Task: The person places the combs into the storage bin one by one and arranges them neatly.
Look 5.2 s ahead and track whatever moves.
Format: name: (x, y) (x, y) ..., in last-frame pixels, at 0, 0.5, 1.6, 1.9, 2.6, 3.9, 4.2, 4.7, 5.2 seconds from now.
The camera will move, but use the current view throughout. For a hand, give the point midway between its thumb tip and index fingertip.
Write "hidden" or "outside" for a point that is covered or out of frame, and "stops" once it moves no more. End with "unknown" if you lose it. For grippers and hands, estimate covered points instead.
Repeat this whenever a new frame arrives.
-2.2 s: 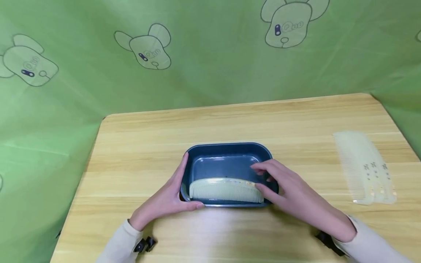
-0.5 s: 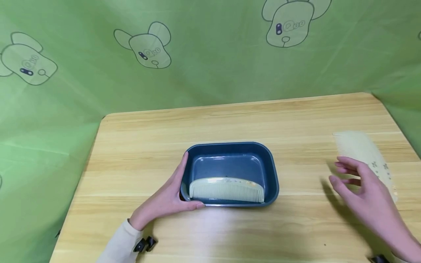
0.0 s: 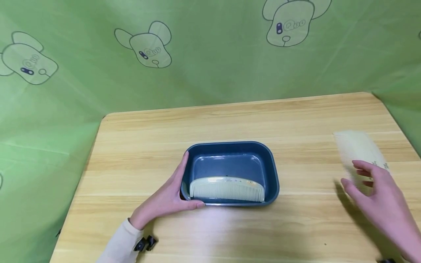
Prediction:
pale translucent comb: (351, 161) (351, 161) (354, 164) (351, 163) (338, 160) (317, 158) (307, 158) (295, 153) (272, 162)
right hand: (354, 170) (360, 175) (374, 174) (373, 173) (358, 170) (344, 165) (336, 164) (324, 160) (303, 165)

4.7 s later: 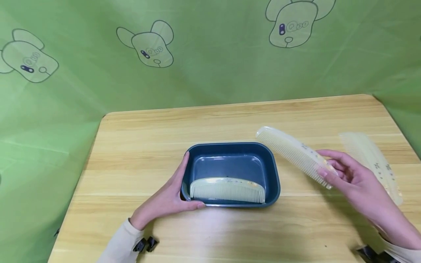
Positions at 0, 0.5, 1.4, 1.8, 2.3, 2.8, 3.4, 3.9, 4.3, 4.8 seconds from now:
pale translucent comb: (297, 155) (273, 163) (246, 178) (235, 182) (228, 187) stops
right hand: (325, 161) (304, 166) (273, 173) (261, 176) (253, 180) (253, 181) (253, 181) (252, 179) (255, 178) (272, 175)

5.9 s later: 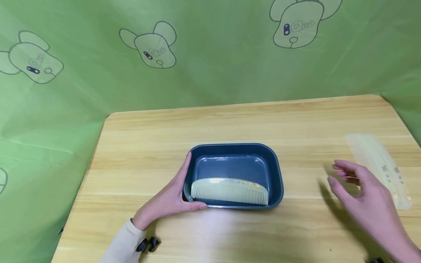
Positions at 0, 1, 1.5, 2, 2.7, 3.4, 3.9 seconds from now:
pale translucent comb: (371, 163) (371, 163) (372, 167) (371, 165) (365, 173) (351, 165) (336, 167)
right hand: (340, 170) (375, 176) (391, 179) (388, 177) (383, 176) (371, 169) (358, 170)

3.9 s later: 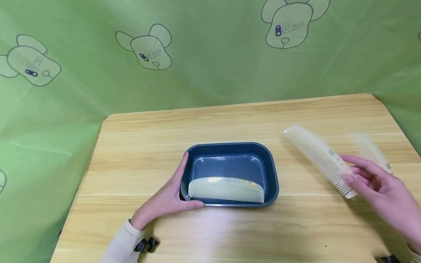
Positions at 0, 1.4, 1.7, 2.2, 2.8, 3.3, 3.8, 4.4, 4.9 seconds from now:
pale translucent comb: (322, 159) (265, 172) (255, 175) (242, 183) (227, 188) stops
right hand: (351, 167) (296, 171) (287, 175) (272, 180) (257, 181) (254, 182) (254, 183) (254, 184) (258, 179)

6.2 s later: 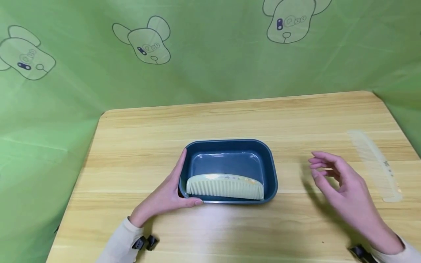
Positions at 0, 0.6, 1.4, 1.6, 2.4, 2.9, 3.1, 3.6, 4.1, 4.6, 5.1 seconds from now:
pale translucent comb: (377, 166) (377, 166) (377, 166) (373, 159) (377, 158) (366, 158) (355, 160) (326, 163) (300, 168) (283, 166) (261, 178)
right hand: (321, 163) (354, 161) (383, 169) (389, 169) (392, 167) (387, 159) (376, 159) (350, 163) (327, 165) (310, 163) (287, 172)

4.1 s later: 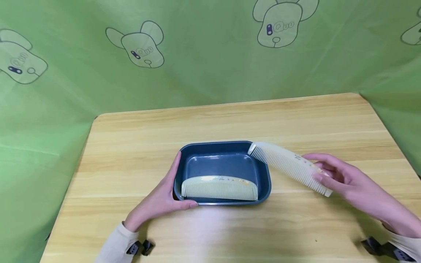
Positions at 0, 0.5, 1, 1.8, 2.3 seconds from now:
pale translucent comb: (291, 167) (274, 165) (253, 177) (228, 184) (222, 188)
right hand: (318, 165) (302, 163) (279, 172) (254, 178) (249, 180)

